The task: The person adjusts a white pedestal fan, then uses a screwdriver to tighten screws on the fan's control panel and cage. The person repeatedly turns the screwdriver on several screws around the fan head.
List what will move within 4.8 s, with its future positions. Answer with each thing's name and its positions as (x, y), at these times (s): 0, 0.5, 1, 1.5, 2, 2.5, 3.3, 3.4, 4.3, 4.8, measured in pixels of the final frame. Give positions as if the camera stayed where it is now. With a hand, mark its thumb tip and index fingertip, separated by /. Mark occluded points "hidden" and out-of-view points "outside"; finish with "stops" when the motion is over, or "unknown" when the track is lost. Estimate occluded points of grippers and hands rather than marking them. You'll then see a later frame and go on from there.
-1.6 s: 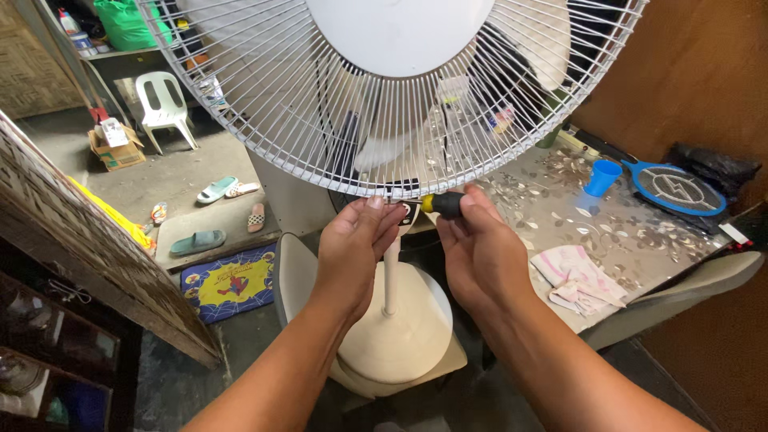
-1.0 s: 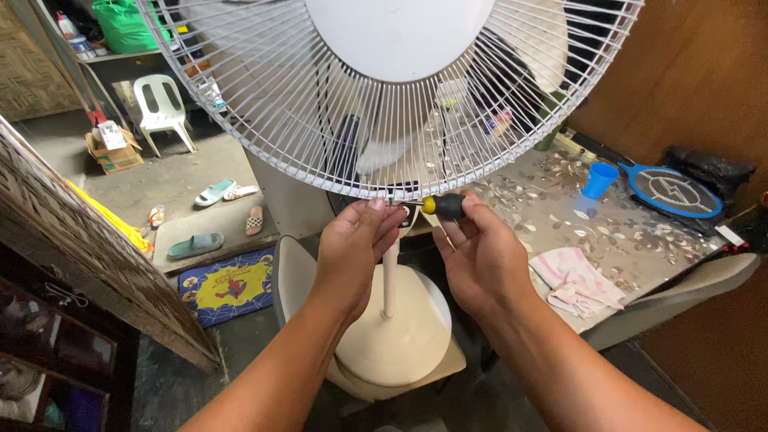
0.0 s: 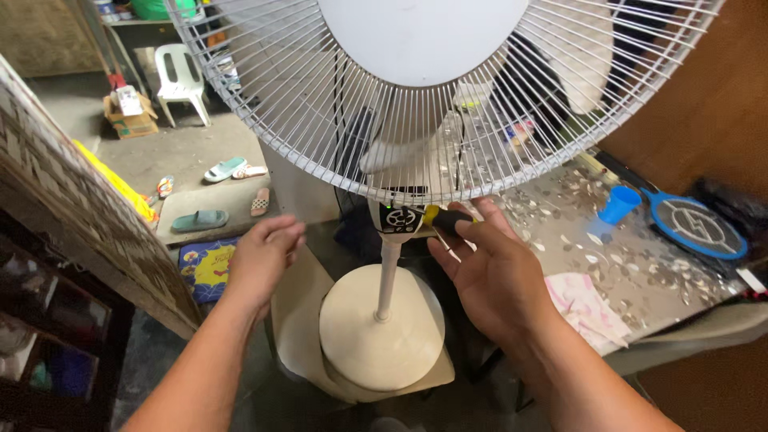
black and yellow stubby screwdriver: (446, 220) (442, 215) (431, 207) (434, 201) (435, 191) (438, 169) (439, 152) stops
white pedestal fan: (406, 150) (397, 147) (385, 141) (398, 136) (402, 131) (400, 112) (395, 102) stops
left hand: (292, 232)/(295, 222) (291, 262)/(276, 244) (299, 186)/(292, 159) (369, 182)/(372, 141) (381, 174)/(395, 147) (388, 158)/(389, 128) (382, 160)/(384, 148) (378, 150)/(385, 145) (379, 151)/(382, 152) (380, 154)/(384, 155)
right hand: (465, 223)/(463, 188) (483, 178)/(469, 168) (468, 170)/(457, 158) (468, 165)/(454, 151) (467, 152)/(452, 145) (470, 130)/(451, 130) (455, 155)/(450, 138) (452, 151)/(447, 136) (461, 134)/(449, 138) (459, 136)/(447, 139)

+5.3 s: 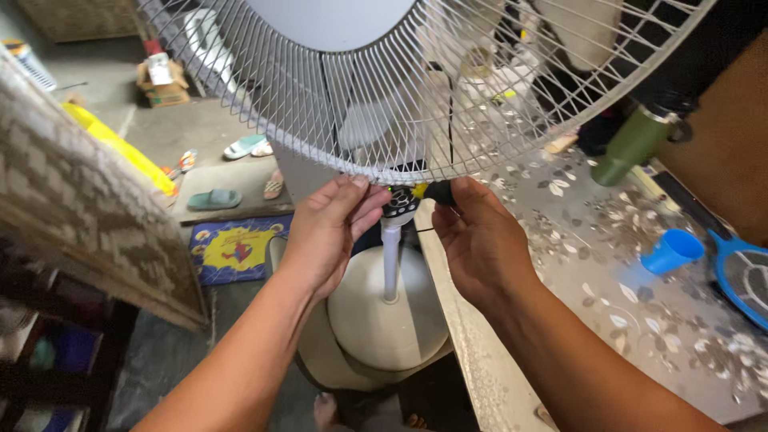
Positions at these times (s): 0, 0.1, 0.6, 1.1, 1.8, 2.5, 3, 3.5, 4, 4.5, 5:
black and yellow stubby screwdriver: (434, 191) (432, 192) (437, 209) (440, 204) (434, 201) (425, 195) (430, 198) (441, 202) (447, 194) (438, 201) (436, 206)
right hand: (466, 182)/(457, 183) (462, 185)/(453, 186) (469, 203)/(457, 201) (472, 197)/(463, 197) (468, 195)/(459, 193) (449, 181)/(452, 179) (451, 206)/(465, 185) (461, 214)/(483, 192) (477, 208)/(479, 177) (460, 211)/(469, 190) (452, 216)/(466, 192)

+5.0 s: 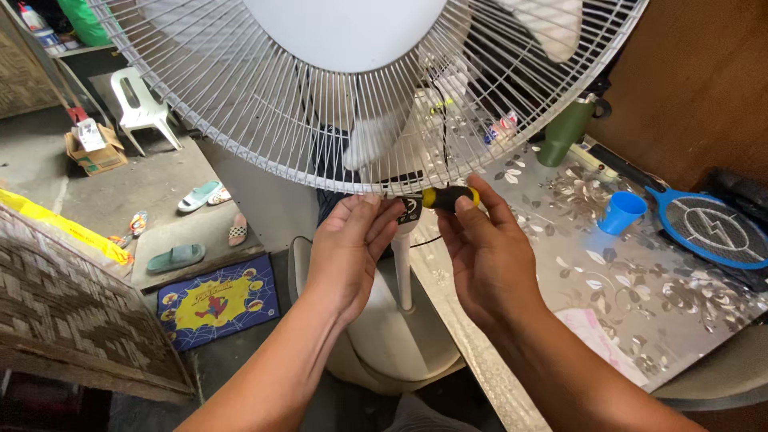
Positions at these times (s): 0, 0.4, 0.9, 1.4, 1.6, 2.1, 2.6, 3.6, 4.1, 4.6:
right hand: (467, 204)/(470, 180) (476, 199)/(469, 183) (490, 195)/(477, 179) (485, 186)/(472, 174) (483, 195)/(473, 170) (485, 203)/(473, 190) (479, 197)/(471, 180) (485, 194)/(471, 185) (483, 181)/(464, 179) (477, 192)/(473, 174)

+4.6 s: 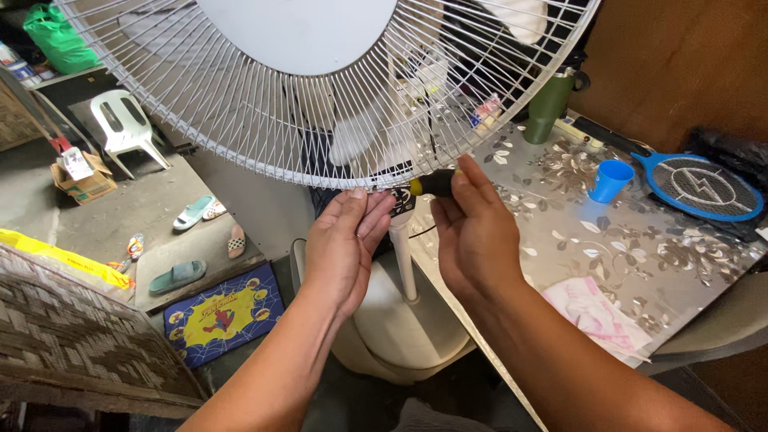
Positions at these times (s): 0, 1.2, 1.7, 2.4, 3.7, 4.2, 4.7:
black and yellow stubby screwdriver: (432, 184) (433, 181) (431, 182) (437, 181) (419, 205) (406, 202) (435, 186)
white pedestal fan: (350, 137) (350, 134) (350, 135) (364, 133) (396, 126) (395, 126) (367, 137)
left hand: (356, 193)/(370, 190) (356, 191)/(372, 190) (357, 192)/(371, 188) (383, 195)/(387, 183) (330, 173)/(361, 159) (336, 176)/(362, 163) (370, 186)/(366, 177)
right hand: (464, 174)/(459, 157) (470, 171)/(456, 170) (467, 166)/(450, 164) (460, 177)/(448, 167) (415, 225)/(425, 189) (425, 200)/(412, 194) (464, 184)/(458, 171)

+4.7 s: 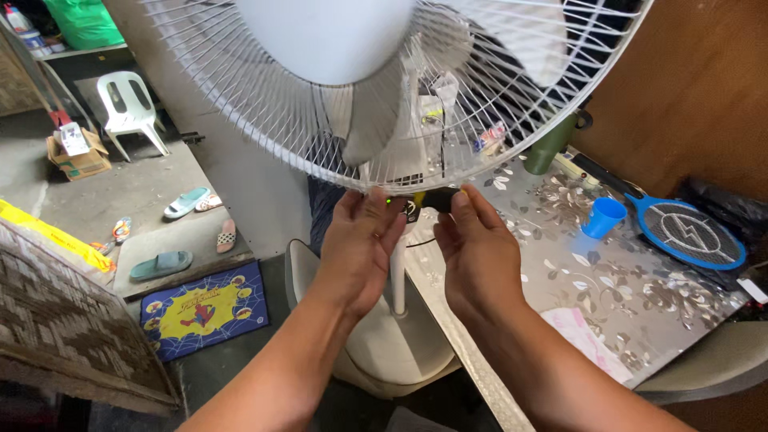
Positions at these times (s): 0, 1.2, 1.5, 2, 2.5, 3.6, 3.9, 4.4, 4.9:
white pedestal fan: (378, 144) (371, 144) (372, 142) (369, 144) (367, 142) stops
left hand: (375, 191)/(371, 183) (352, 187)/(383, 188) (352, 186)/(381, 187) (351, 186)/(382, 183) stops

